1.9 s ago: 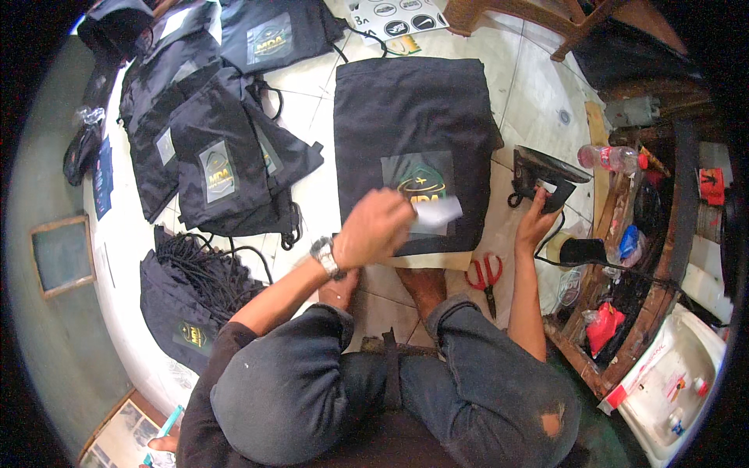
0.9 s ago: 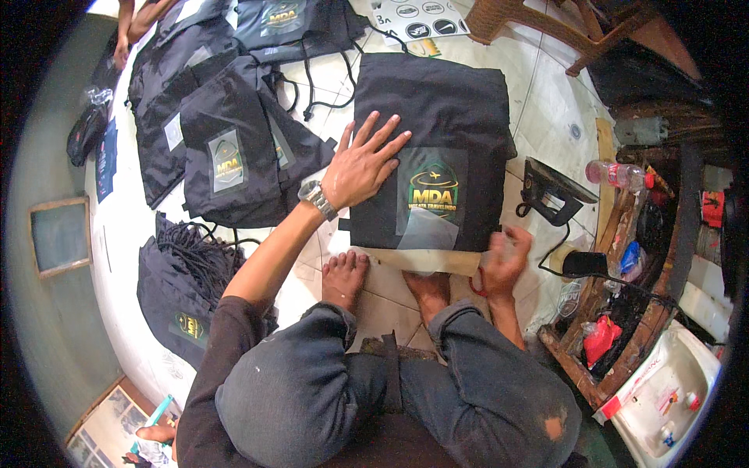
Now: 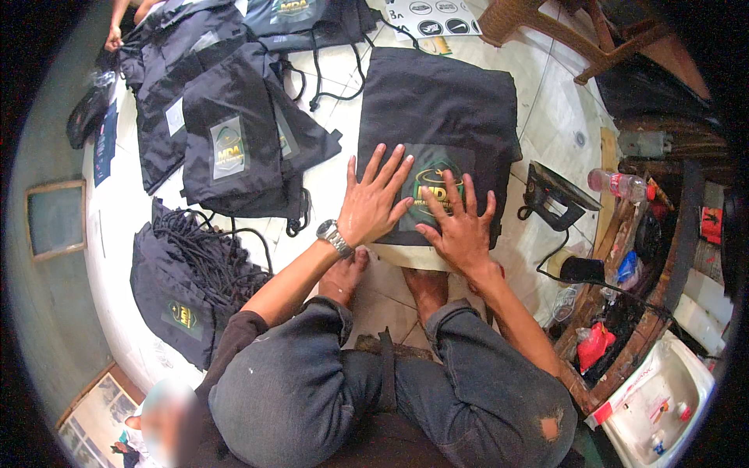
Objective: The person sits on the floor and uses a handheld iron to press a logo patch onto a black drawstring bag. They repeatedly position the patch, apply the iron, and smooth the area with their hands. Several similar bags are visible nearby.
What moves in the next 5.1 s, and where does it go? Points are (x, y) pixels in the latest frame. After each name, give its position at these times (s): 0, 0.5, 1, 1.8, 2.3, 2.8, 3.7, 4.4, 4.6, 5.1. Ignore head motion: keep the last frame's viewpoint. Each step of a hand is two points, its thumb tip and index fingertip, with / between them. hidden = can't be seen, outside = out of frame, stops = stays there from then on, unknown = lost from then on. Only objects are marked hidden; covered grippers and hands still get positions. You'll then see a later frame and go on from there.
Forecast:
black clothes iron: (558, 197) (558, 197) (558, 197) (557, 199) (558, 196) (510, 221) (441, 233) (518, 225) (534, 224) (538, 228)
small translucent protective sheet: hidden hidden hidden (415, 209) (433, 199) (433, 199) (433, 199) (445, 223) (416, 280) hidden
left hand: (409, 201)/(408, 159) (373, 273)/(371, 260) (370, 279)/(369, 263) (389, 219)/(388, 158) (407, 220)/(396, 168) (411, 208)/(427, 175) (403, 157)/(431, 148) (409, 228)/(417, 220) (390, 278)/(397, 267) (400, 214)/(416, 179)
right hand: (418, 227)/(425, 190) (502, 210)/(518, 190) (530, 223)/(535, 213) (549, 208)/(560, 215) (557, 206)/(559, 205) (521, 220)/(518, 226) (437, 230)/(452, 232) (535, 220)/(527, 228) (559, 220)/(546, 229) (567, 221)/(553, 236)

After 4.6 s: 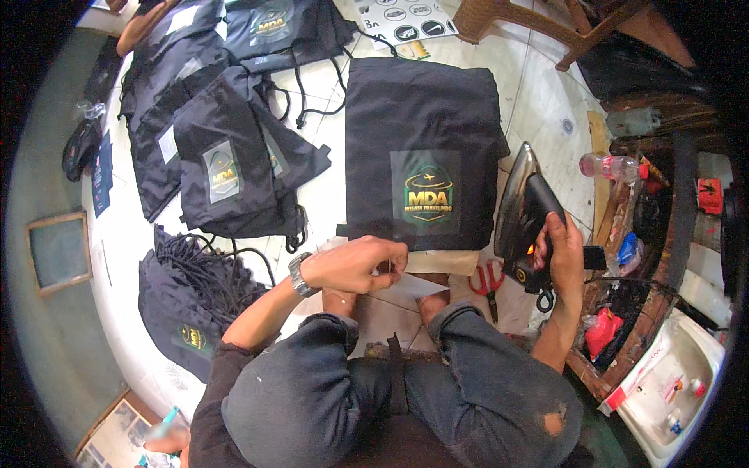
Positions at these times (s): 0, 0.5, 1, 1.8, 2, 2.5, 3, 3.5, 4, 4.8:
black clothes iron: (527, 218) (531, 221) (529, 221) (540, 201) (556, 164) (558, 181) (555, 187) (552, 190) (555, 187) (557, 185)
small translucent protective sheet: (412, 285) hidden hidden hidden hidden hidden hidden hidden hidden (412, 204)
left hand: (388, 285)/(394, 274) (394, 221)/(406, 186) (393, 223)/(407, 186) (382, 228)/(408, 209) (387, 231)/(404, 205) (387, 226)/(403, 202) (386, 231)/(399, 203) (393, 231)/(407, 200) (384, 298)/(388, 279) (400, 218)/(395, 162)
right hand: (550, 211)/(539, 222) (559, 211)/(547, 227) (554, 211)/(543, 227) (562, 193)/(553, 204) (565, 170)/(558, 175) (559, 192)/(560, 189) (550, 198)/(555, 193) (548, 204)/(544, 197) (545, 202)/(545, 194) (549, 197)/(547, 193)

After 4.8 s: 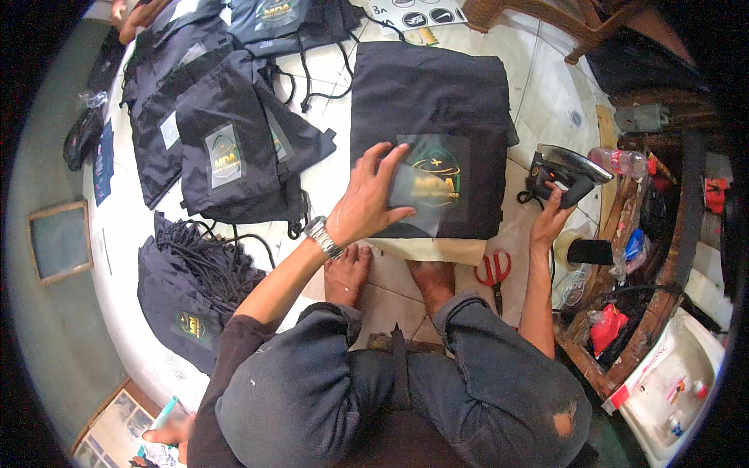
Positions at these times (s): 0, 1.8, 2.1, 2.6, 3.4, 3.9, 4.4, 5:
black clothes iron: (565, 177) (555, 149) (560, 162) (557, 170) stops
small translucent protective sheet: (419, 190) (434, 204) (434, 213) hidden hidden hidden hidden hidden
left hand: (406, 204)/(402, 147) (403, 194)/(405, 164) (408, 203)/(409, 192) (406, 244)/(414, 226) (430, 233)/(449, 203) (412, 225)/(415, 187) (412, 223)/(412, 179) (435, 198)/(437, 152)
right hand: (557, 189)/(555, 184) (551, 163)/(553, 163) (555, 172)/(555, 168) (545, 184)/(551, 179) stops

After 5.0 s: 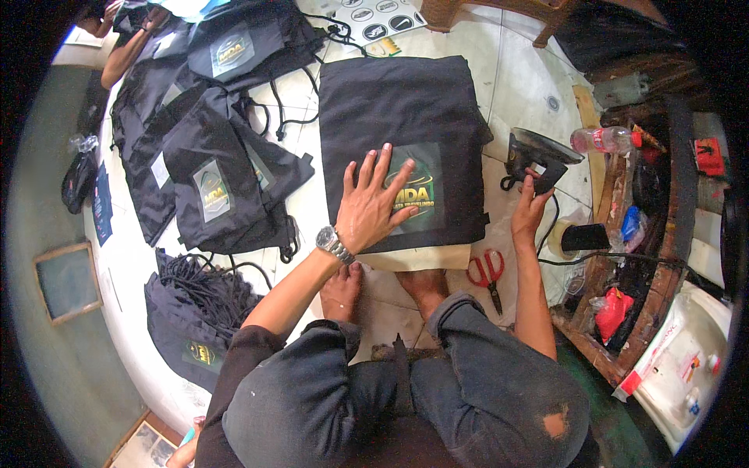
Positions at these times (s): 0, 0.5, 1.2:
black drawstring bag with MDA logo: (403, 151) (405, 146) (71, 325)
left hand: (415, 208)/(411, 162) (361, 161)/(357, 152) (69, 387)/(62, 367)
right hand: (530, 175)/(538, 170) (532, 164)/(539, 162) (65, 286)/(70, 276)

